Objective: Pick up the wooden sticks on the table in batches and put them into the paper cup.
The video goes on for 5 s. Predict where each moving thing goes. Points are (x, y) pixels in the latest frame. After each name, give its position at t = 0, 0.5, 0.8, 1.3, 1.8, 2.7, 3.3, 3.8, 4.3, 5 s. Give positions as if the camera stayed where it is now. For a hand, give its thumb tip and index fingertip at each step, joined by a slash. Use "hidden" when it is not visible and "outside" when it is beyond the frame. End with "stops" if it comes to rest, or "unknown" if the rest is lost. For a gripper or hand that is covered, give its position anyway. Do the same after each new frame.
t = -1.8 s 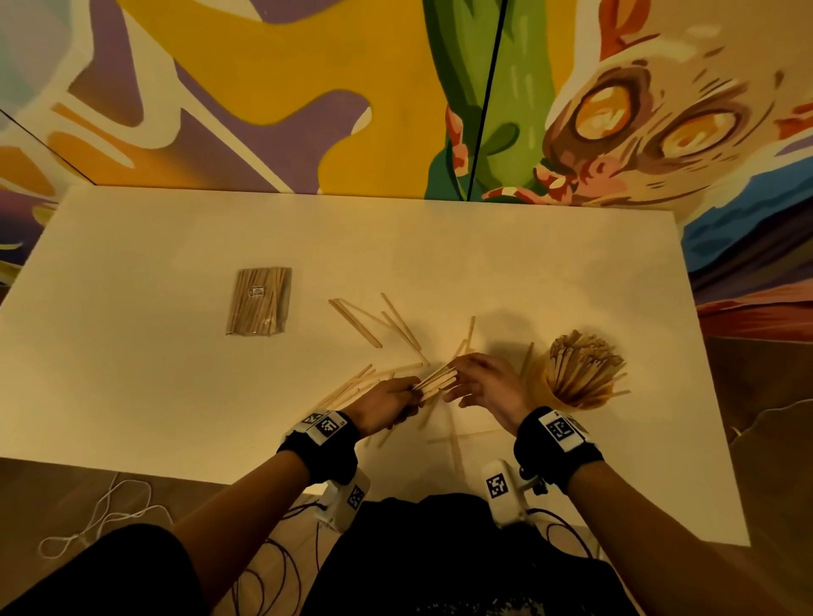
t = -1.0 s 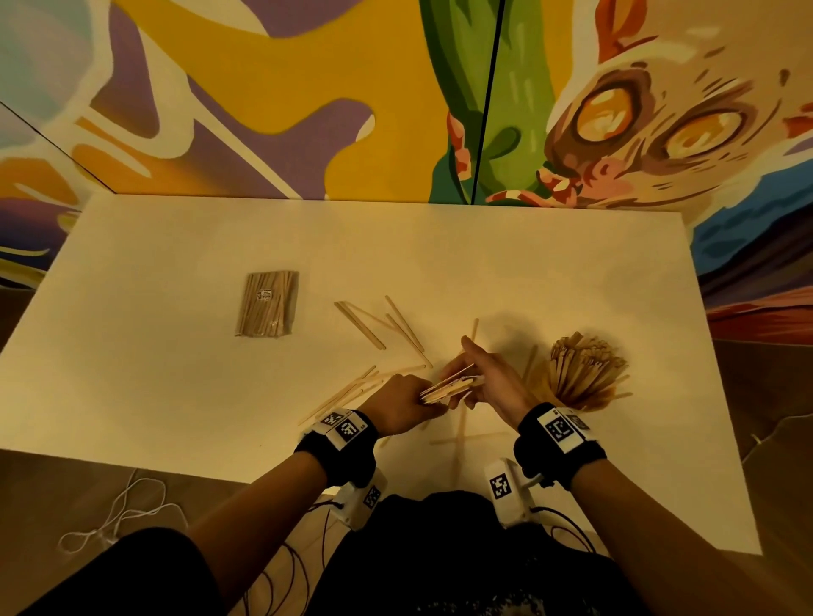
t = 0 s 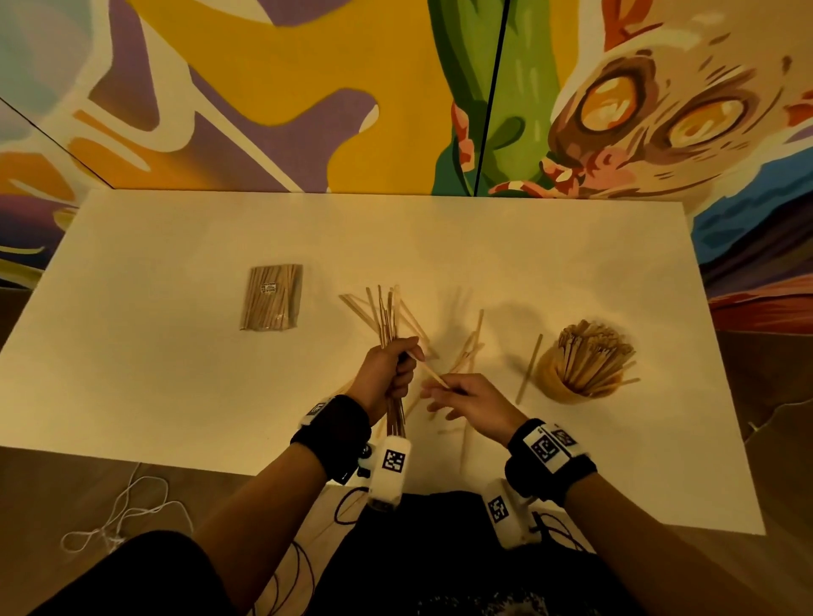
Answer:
bunch of wooden sticks: (391, 361) (389, 363) (386, 349) (415, 337) (432, 349) (449, 367) (443, 373) (435, 389) (440, 400) (480, 416)
left hand: (415, 340)/(418, 359) (400, 337)/(398, 350) (394, 317)/(391, 338) (439, 321)/(440, 360) (457, 354)/(443, 377) (465, 379)/(459, 392) (425, 361)/(437, 380) (420, 374)/(423, 382) (422, 383)/(428, 392) (451, 397)/(459, 401)
right hand: (433, 389)/(421, 387) (411, 388)/(417, 406) (432, 378)/(425, 422) (436, 371)/(416, 392) (470, 310)/(453, 319) (442, 347)/(446, 357) (463, 361)/(463, 358) (447, 373)/(442, 379) (456, 377)/(448, 380) (499, 391)/(479, 401)

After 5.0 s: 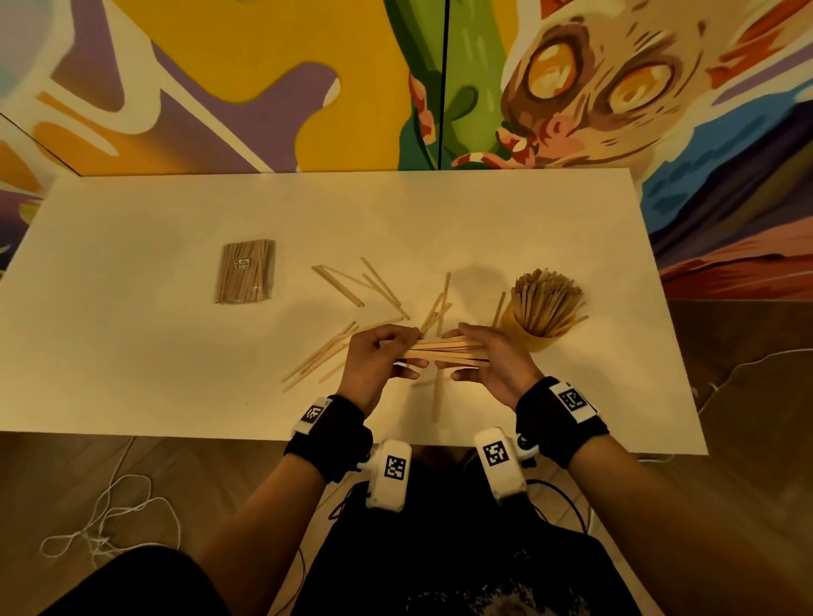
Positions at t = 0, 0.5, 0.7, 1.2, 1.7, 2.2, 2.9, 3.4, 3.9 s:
bunch of wooden sticks: (441, 351) (464, 344) (480, 340) (500, 332) (534, 338) (573, 316) (545, 311) hidden hidden
left hand: (413, 334)/(421, 339) (440, 320)/(451, 333) (464, 323)/(469, 330) (483, 320)/(487, 325) (525, 326)/(526, 329) (510, 307)/(515, 319) (471, 320)/(484, 340) (426, 343)/(440, 359) (347, 352)/(353, 353)
right hand: (457, 326)/(440, 337) (481, 320)/(466, 333) (488, 310)/(478, 328) (505, 336)/(502, 322) (542, 336)/(535, 329) (587, 316)/(581, 309) (558, 323)/(547, 323) (541, 326)/(537, 323) (557, 294)/(556, 279)

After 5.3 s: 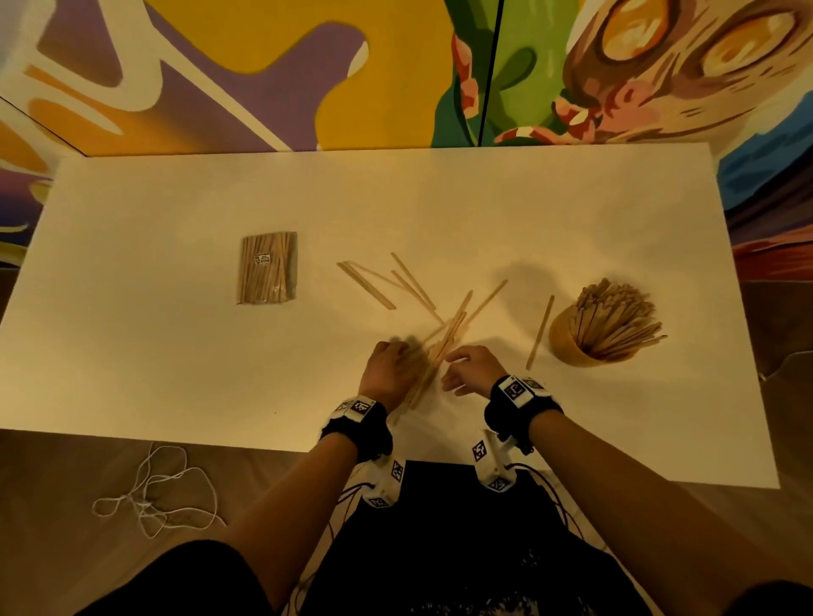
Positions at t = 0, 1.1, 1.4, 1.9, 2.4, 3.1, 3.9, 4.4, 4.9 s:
single wooden stick: (540, 331) (478, 355) (452, 370) (452, 372) (452, 372) (452, 372) (452, 372) (452, 372) hidden
left hand: (418, 367)/(407, 350) (395, 388)/(400, 383) (371, 344)/(381, 340) (385, 306)/(426, 273) (369, 310)/(371, 304) (378, 348)/(381, 344) (445, 297)/(438, 293) (376, 436)/(352, 440) (396, 418)/(377, 422)
right hand: (452, 371)/(445, 367) (465, 416)/(458, 389) (453, 392)/(448, 398) (517, 359)/(507, 419) (514, 361)/(508, 409) (510, 360)/(508, 418) (516, 358)/(508, 415) (479, 318)/(482, 296) (442, 360)/(450, 326)

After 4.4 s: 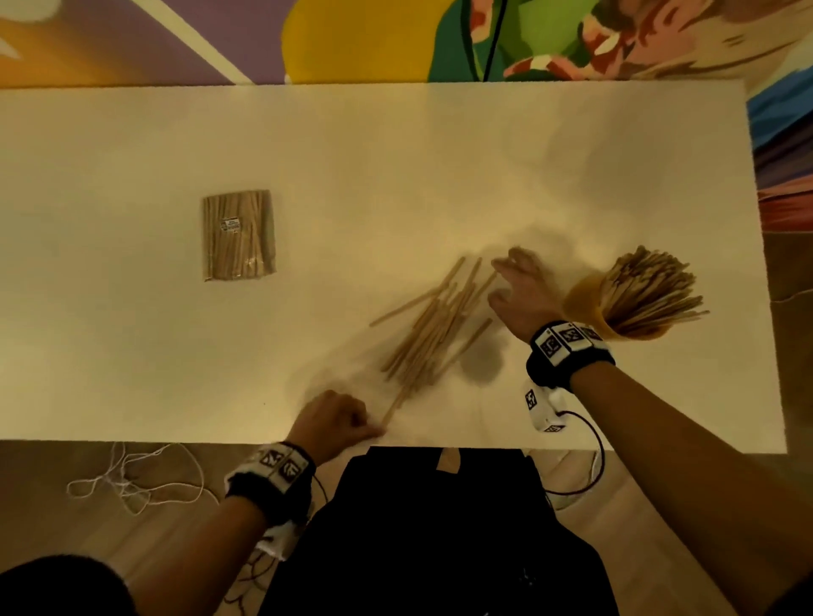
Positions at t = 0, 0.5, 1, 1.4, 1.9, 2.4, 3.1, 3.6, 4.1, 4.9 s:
bunch of wooden sticks: (434, 330) (431, 338) (448, 321) (442, 326) (434, 324) (441, 299) (455, 326) (454, 327) (467, 319) (457, 277)
left hand: (382, 425)/(356, 431) (403, 404)/(382, 409) (466, 352)/(432, 302) (433, 353)/(437, 319) (420, 360)/(432, 336) (445, 311)/(443, 303) (474, 329)/(475, 344) (473, 341)/(457, 349) (488, 321)/(475, 324) (489, 245)/(482, 274)
right hand: (493, 292)/(495, 265) (453, 339)/(459, 300) (494, 385)/(484, 359) (524, 380)/(505, 362) (554, 378)/(542, 374) (564, 376)/(555, 376) (541, 278)/(527, 278) (522, 272)/(490, 313) (494, 287)/(484, 295) (478, 291)/(443, 344)

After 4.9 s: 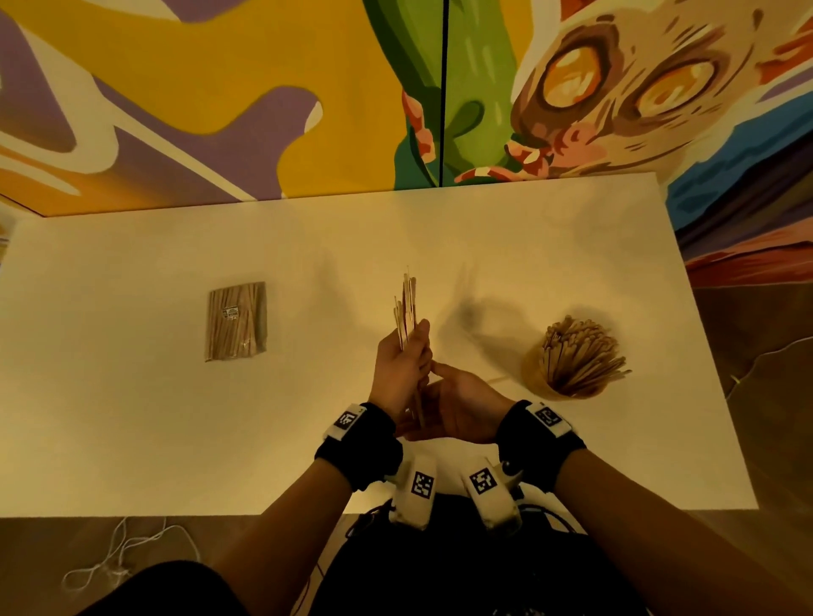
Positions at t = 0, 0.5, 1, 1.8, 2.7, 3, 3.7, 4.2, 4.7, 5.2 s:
bunch of wooden sticks: (410, 349) (422, 385) (431, 399) (427, 412) (423, 425) (402, 405) (414, 389) (413, 416) (415, 400) (401, 404)
left hand: (426, 323)/(422, 348) (440, 388)/(434, 408) (447, 409)/(433, 426) (437, 424)/(433, 393) (439, 426)/(440, 418) (414, 416)/(415, 431) (415, 398)/(418, 385) (400, 414)/(403, 405) (419, 413)/(429, 405) (412, 405)/(424, 412)
right hand: (423, 362)/(396, 410) (478, 340)/(458, 360) (450, 349)/(445, 358) (431, 407)/(428, 403) (426, 406)/(426, 406) (416, 365)/(419, 377) (470, 396)/(471, 398) (488, 432)/(491, 436) (444, 406)/(441, 408) (417, 405)/(419, 409)

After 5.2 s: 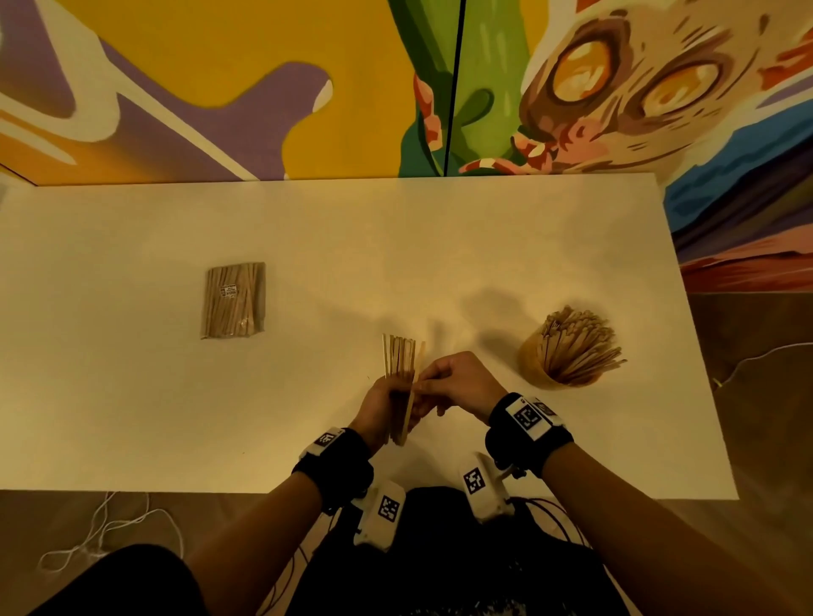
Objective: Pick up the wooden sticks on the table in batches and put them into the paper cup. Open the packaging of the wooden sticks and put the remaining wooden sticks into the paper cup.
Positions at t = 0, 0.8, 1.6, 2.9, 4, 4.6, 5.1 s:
bunch of wooden sticks: (400, 385) (442, 396) (494, 393) (564, 341) hidden hidden hidden
left hand: (411, 387)/(423, 394) (465, 417)/(454, 422) (499, 407)/(493, 401) (515, 386)/(522, 394) (399, 406)/(410, 412) (223, 360)/(231, 356) (241, 322)/(232, 312)
right hand: (417, 386)/(418, 391) (430, 357)/(428, 371) (494, 389)/(496, 390) (565, 366)/(562, 359) (540, 340)/(533, 308) (344, 398)/(353, 353) (341, 407)/(353, 354)

